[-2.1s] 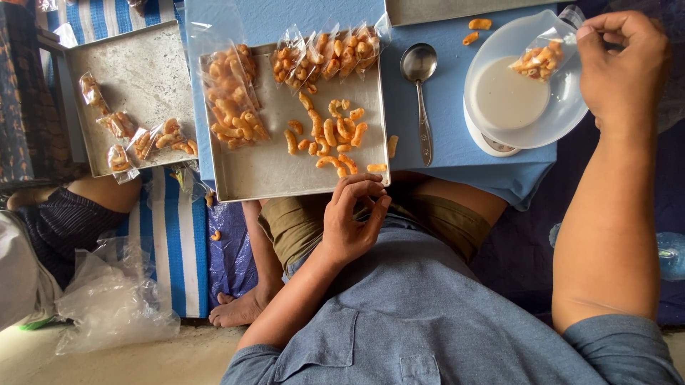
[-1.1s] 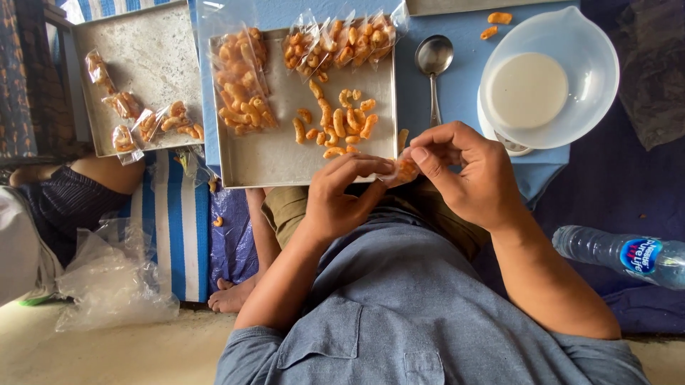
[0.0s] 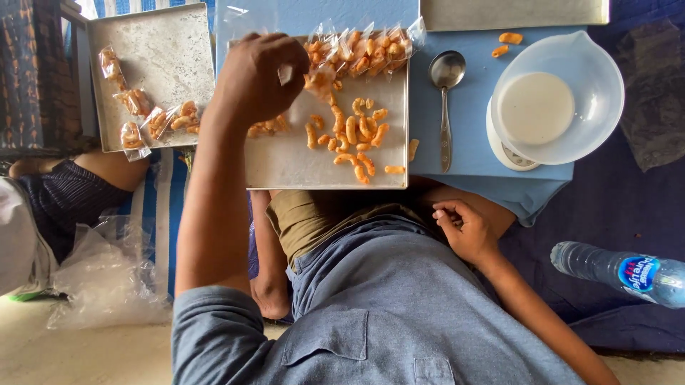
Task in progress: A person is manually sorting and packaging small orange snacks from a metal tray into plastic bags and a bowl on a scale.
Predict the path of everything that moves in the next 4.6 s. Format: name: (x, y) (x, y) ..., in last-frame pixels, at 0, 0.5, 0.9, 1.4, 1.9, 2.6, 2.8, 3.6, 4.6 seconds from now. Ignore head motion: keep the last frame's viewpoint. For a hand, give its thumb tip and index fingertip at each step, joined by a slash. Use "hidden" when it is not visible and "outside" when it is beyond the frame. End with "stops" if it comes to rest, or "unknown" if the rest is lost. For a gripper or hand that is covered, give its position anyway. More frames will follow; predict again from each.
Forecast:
small clear packet of orange snacks: (319, 81) (320, 65) stops
small clear packet of orange snacks: (133, 138) (133, 138) (133, 138) (133, 138) (133, 138) (133, 138) (127, 136) (251, 53) (507, 98)
left hand: (295, 60)/(306, 72) (293, 22)/(299, 26) (272, 26)/(292, 30) (288, 29)/(292, 28) unknown

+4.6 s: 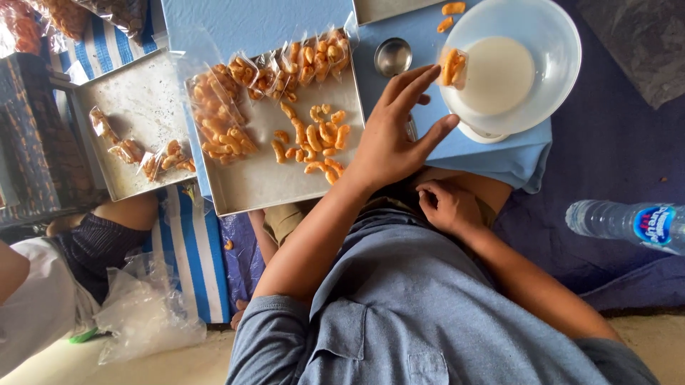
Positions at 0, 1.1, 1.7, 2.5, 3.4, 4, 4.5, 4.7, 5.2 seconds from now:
small clear packet of orange snacks: (453, 68) (488, 70) (488, 70) (488, 70) (488, 70) (488, 70) (486, 80) (483, 84) (434, 130)
left hand: (453, 122)/(440, 68) (247, 225)/(247, 218) (274, 251)/(257, 239) (270, 241)/(249, 225) (312, 275)/(318, 235) (332, 228)/(333, 215) (328, 228)/(327, 225) (326, 226)/(327, 223) (384, 219)/(364, 186)
right hand: (423, 192)/(419, 189) (416, 191)/(417, 186) (416, 192)/(416, 187) (417, 191)/(416, 187) (425, 201)/(424, 201) (479, 88)/(476, 58) (477, 96)/(473, 74) (479, 93)/(475, 82) (428, 113)/(432, 113)

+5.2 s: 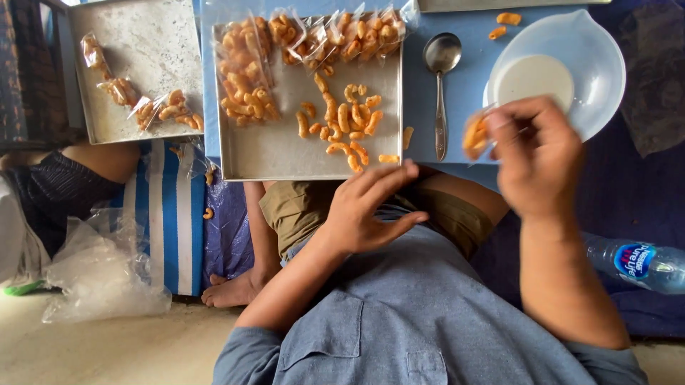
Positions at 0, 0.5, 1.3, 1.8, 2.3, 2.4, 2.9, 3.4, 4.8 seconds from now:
small clear packet of orange snacks: (477, 134) (387, 152) (380, 154) (389, 86) (385, 76) (387, 72) (381, 73) (386, 79) (400, 65)
left hand: (423, 212)/(414, 175) (392, 174)/(380, 132) (361, 162)/(380, 130) (353, 107)/(346, 82) (350, 112)/(340, 94) (354, 108)/(339, 85) (370, 110)/(357, 92) (374, 103)/(362, 97) (386, 107)/(374, 77)
right hand: (496, 113)/(496, 114) (412, 160)/(414, 143) (380, 168)/(389, 124) (389, 95)/(410, 46) (388, 84)/(392, 55) (390, 88)/(394, 52) (392, 92)/(401, 60) (392, 98)/(409, 92) (418, 145)/(416, 125)

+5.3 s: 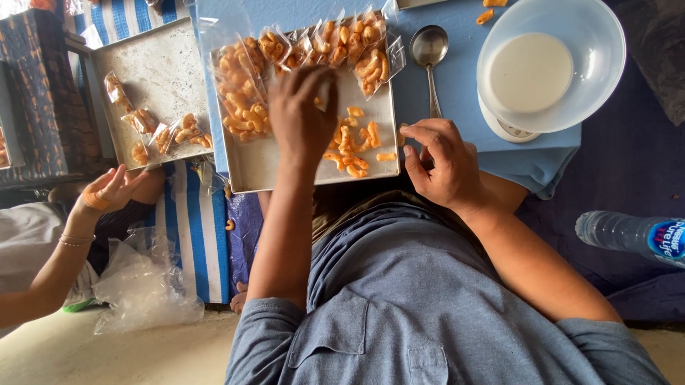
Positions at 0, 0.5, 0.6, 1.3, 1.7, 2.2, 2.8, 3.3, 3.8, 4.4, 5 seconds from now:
small clear packet of orange snacks: (272, 47) (267, 41) (266, 38) (318, 70) (348, 89) (348, 76) (358, 75) (359, 74) (357, 79) stops
pile of loose orange snacks: (349, 143) (349, 143) (349, 143) (349, 143) (349, 143) (349, 143) (349, 143) (349, 143) (350, 146) (343, 151) (332, 156)
left hand: (336, 79)/(335, 67) (278, 56)/(275, 55) (269, 47)/(269, 49) (358, 89)/(360, 89) (355, 109)/(337, 84) (351, 88)/(340, 89) (358, 98)/(345, 87) (360, 94)/(350, 88) (338, 109)/(338, 99) (325, 149)/(327, 135) (321, 150)/(312, 125)
right hand: (409, 148)/(407, 131) (412, 148)/(409, 135) (413, 148)/(410, 136) (411, 150)/(405, 140) (412, 151)/(403, 143) (411, 150)/(401, 151) (412, 152)/(400, 157) (412, 153)/(400, 160) (415, 149)/(403, 149) (369, 136)/(362, 112) (350, 153)/(346, 135)

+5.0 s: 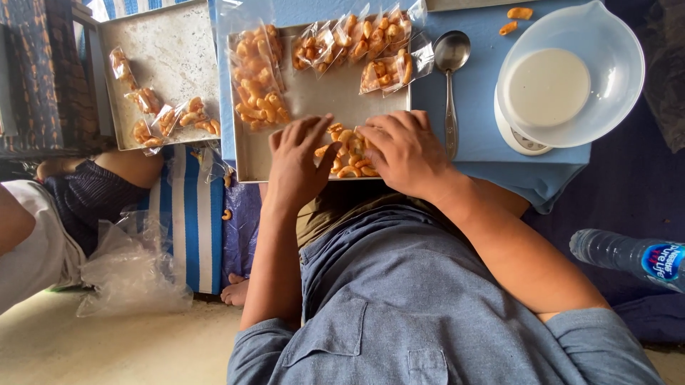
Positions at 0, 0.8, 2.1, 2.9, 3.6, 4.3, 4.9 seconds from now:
small clear packet of orange snacks: (146, 135) (146, 135) (136, 108) (501, 47) (521, 116) (524, 111) (524, 111)
left hand: (337, 145)/(331, 119) (173, 158)/(166, 167) (130, 117)/(125, 112) (524, 39)/(533, 33) (535, 144)/(540, 144) (393, 109)/(347, 80) (214, 192)/(174, 201)
right hand: (366, 151)/(363, 132) (441, 211)/(459, 183) (447, 201)/(445, 181) stops

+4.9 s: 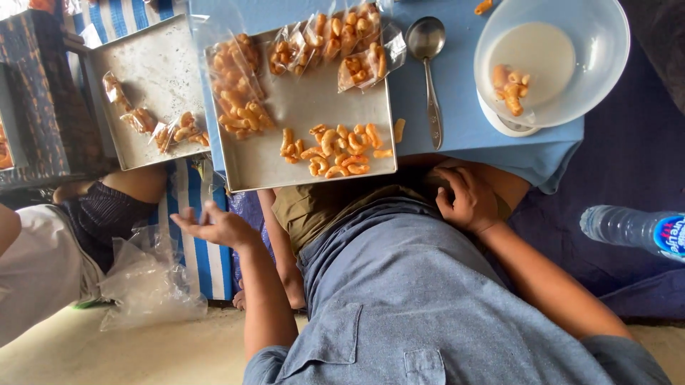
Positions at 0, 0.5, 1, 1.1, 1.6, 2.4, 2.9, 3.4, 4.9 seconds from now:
left hand: (212, 202)/(174, 214) (275, 214)/(258, 203) (277, 239)/(268, 221) (276, 238)/(267, 221) (278, 236)/(266, 219) (254, 226)/(271, 225) (255, 225)/(273, 228) (254, 226)/(273, 230) (437, 169)/(462, 160)

